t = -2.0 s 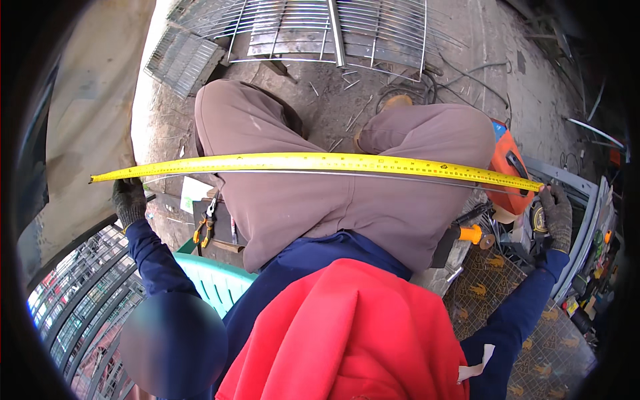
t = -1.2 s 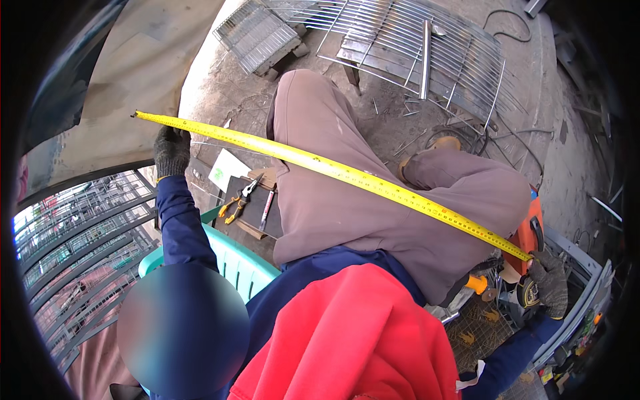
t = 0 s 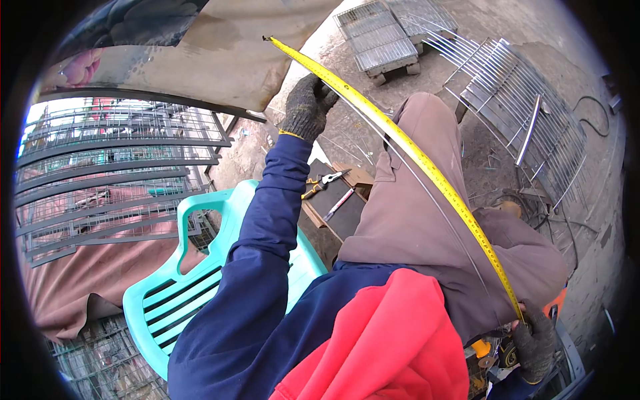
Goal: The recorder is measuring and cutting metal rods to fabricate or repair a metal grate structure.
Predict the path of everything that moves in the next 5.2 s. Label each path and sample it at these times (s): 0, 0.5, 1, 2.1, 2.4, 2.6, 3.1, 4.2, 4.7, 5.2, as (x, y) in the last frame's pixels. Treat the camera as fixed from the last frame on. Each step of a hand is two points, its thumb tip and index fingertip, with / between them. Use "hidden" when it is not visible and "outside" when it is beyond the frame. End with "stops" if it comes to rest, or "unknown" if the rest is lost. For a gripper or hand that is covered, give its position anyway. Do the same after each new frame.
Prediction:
yellow tape measure: (420, 160) (444, 170) (434, 170) (428, 179) (427, 176) (427, 178) (410, 164) (400, 155) (395, 155) (401, 161)
thin metal rod: (420, 183) (445, 163) (433, 177) (386, 155) (394, 156) (403, 163) hidden (368, 138) (363, 139) (376, 150)
left hand: (316, 75)/(323, 75) (351, 83)/(360, 81) (367, 131)/(375, 131) (365, 139)/(367, 141) (366, 134)/(371, 139) (367, 135)/(372, 140) (365, 137)/(371, 141) (276, 79)/(282, 84) (277, 86)/(282, 88) (347, 208)/(340, 193)
right hand: (519, 327)/(525, 310) (514, 315)/(520, 299) (520, 301)/(527, 284) (527, 290)/(535, 277) (527, 287)/(537, 275) (518, 284)/(528, 271) (489, 243)/(498, 227) (490, 240)/(496, 231) stops

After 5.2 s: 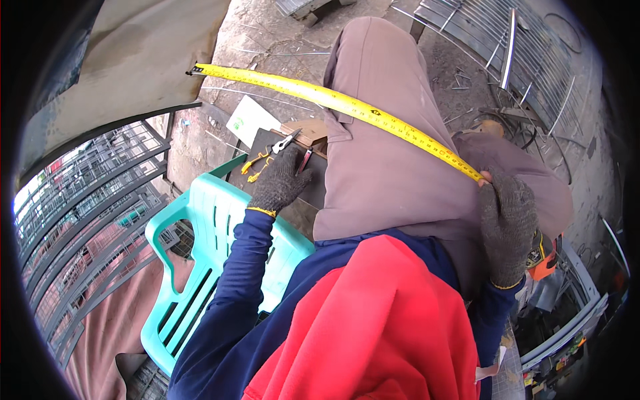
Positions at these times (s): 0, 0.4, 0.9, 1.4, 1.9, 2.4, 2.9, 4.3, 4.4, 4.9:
yellow tape measure: (355, 108) (376, 118) (389, 124) (386, 116) (415, 138) (416, 138) (420, 141) (417, 134) stops
thin metal rod: (320, 104) (347, 114) (353, 116) (430, 152) hidden hidden hidden (423, 149) stops
white marker pen: (304, 162) (306, 161) (433, 196) (418, 176) (434, 206) (435, 216) (437, 215) (483, 197) stops
left hand: (309, 173)/(297, 159) (305, 174)/(301, 167) (410, 218)/(425, 192) (393, 193)/(405, 165) (390, 204)/(399, 175) (383, 204)/(393, 176) (375, 199)/(390, 178) (398, 126)/(398, 108) stops
right hand: (487, 188)/(491, 175) (494, 195)/(497, 180) (502, 208)/(504, 189) (487, 206)/(499, 179) (429, 215)/(443, 200) (421, 209)/(411, 198) (423, 212)/(411, 198) (472, 177)/(478, 153) (476, 179)/(478, 152) (473, 180)/(477, 160)

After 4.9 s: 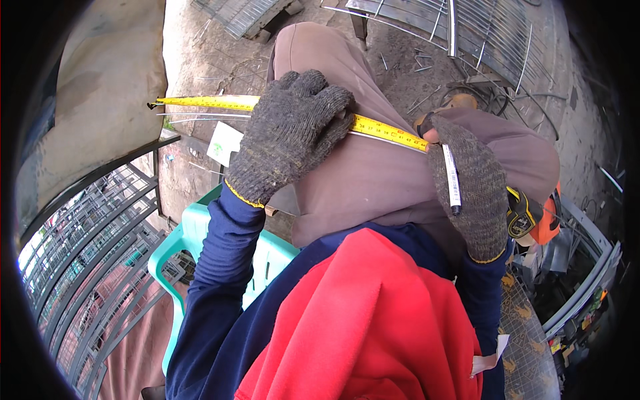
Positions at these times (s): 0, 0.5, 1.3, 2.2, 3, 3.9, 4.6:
yellow tape measure: (365, 125) (327, 113) (273, 104) (293, 110) (467, 181) (505, 163) (504, 168)
thin metal rod: (375, 138) (342, 127) (274, 115) hidden (487, 177) (498, 173) (497, 174)
white marker pen: (451, 177) (480, 189) (486, 189) (493, 195) (567, 259) (583, 241) (580, 243)
left hand: (347, 121)/(345, 104) (300, 117)/(297, 106) (181, 105)/(196, 104) (189, 105)/(198, 102) (158, 108)/(162, 99) (149, 85)/(149, 77) (148, 84)/(142, 75)
right hand: (437, 156)/(436, 135) (466, 162)/(470, 143) (473, 161)/(472, 150) (482, 176)/(489, 153) (561, 254)/(579, 242) (577, 242)/(587, 231) (575, 245)/(585, 236)

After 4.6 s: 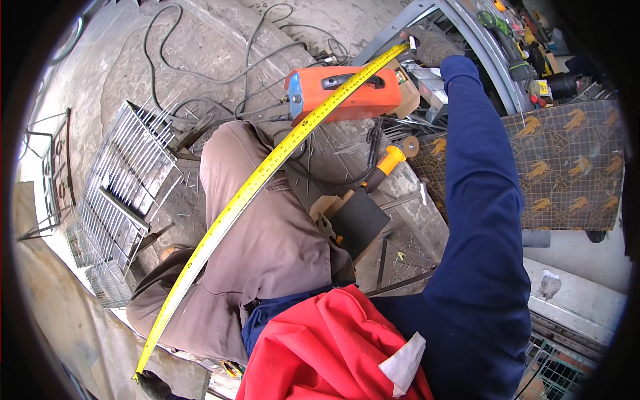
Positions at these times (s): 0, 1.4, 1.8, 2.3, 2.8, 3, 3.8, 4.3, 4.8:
yellow tape measure: (258, 178) (175, 308) (171, 315) (168, 317) (183, 298) (189, 291) (198, 263) stops
thin metal rod: (262, 188) (172, 319) (170, 325) (171, 321) (180, 310) (188, 302) (202, 267) stops
white marker pen: (412, 44) (263, 215) (224, 267) (221, 260) (218, 327) (228, 326) (233, 281) (224, 282) (229, 284)
left hand: (142, 371)/(135, 370) (153, 359)/(154, 355) (157, 353)/(157, 347) (157, 354)/(158, 349) (157, 353)/(157, 348) (158, 354)/(156, 347) (146, 352)/(146, 345) stops
right hand: (412, 53)/(405, 34) (262, 212)/(224, 189) (213, 254)/(188, 253) (209, 249)/(186, 246) (207, 313)/(186, 315) (221, 320)/(200, 322) (225, 282)/(211, 283) (215, 283)/(202, 279) (219, 284)/(207, 280)

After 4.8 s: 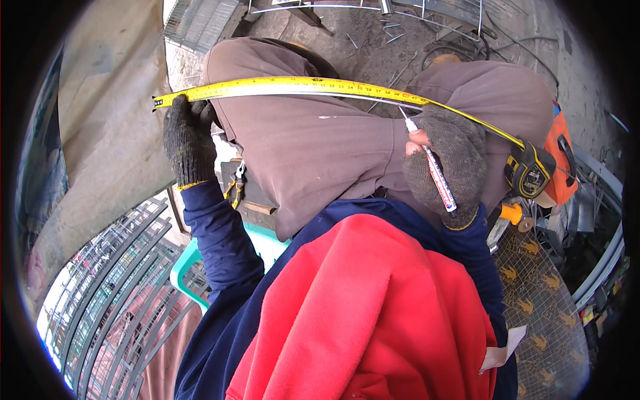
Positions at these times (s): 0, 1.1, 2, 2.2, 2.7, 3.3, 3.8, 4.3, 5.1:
yellow tape measure: (350, 88) (351, 88) (350, 88) (350, 88) (351, 86) (336, 95) (338, 95) (307, 96) (296, 92)
thin metal rod: (350, 97) (351, 97) (350, 97) (350, 97) (351, 97) (336, 102) (339, 103) (309, 103) (297, 100)
white marker pen: (431, 164) (427, 162) (429, 162) (429, 163) (431, 165) (528, 178) (529, 173) (537, 171) (538, 172)
left hand: (176, 104)/(185, 97) (177, 102)/(184, 97) (177, 104)/(184, 97) (177, 104)/(185, 97) (178, 102)/(185, 96) (178, 113)/(185, 104) (161, 117)/(167, 108) (139, 125)/(144, 118) (149, 122)/(142, 115)
right hand: (409, 147)/(417, 133) (405, 146)/(410, 135) (409, 143)/(414, 132) (410, 143)/(413, 131) (411, 145)/(414, 133) (510, 149)/(526, 128) (512, 151)/(524, 127) (518, 151)/(532, 125) (520, 153)/(537, 122)

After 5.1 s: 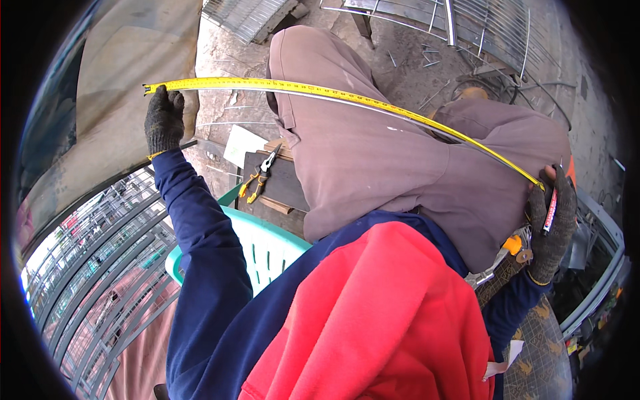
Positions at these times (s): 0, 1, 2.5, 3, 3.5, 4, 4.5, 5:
yellow tape measure: (355, 98) (377, 97) (385, 97) (366, 97) (369, 100) (368, 99) (362, 99) (359, 92)
thin metal rod: (355, 106) (390, 108) (400, 114) (383, 111) (386, 112) (384, 113) (384, 113) (386, 107)
white marker pen: (551, 208) (530, 219) (537, 205) (517, 250) (494, 230) (503, 220) (524, 219) (532, 222)
left hand: (176, 96)/(169, 87) (162, 88)/(156, 77) (152, 84)/(156, 81) (155, 89)/(155, 84) (162, 86)/(160, 79) (160, 88)/(154, 81) stops
right hand: (538, 190)/(557, 166) (523, 190)/(536, 174) (534, 185)/(543, 162) (499, 223)/(508, 204) (480, 213)/(484, 196) (495, 210)/(505, 200) (513, 207)/(524, 200) (524, 200)/(534, 191)

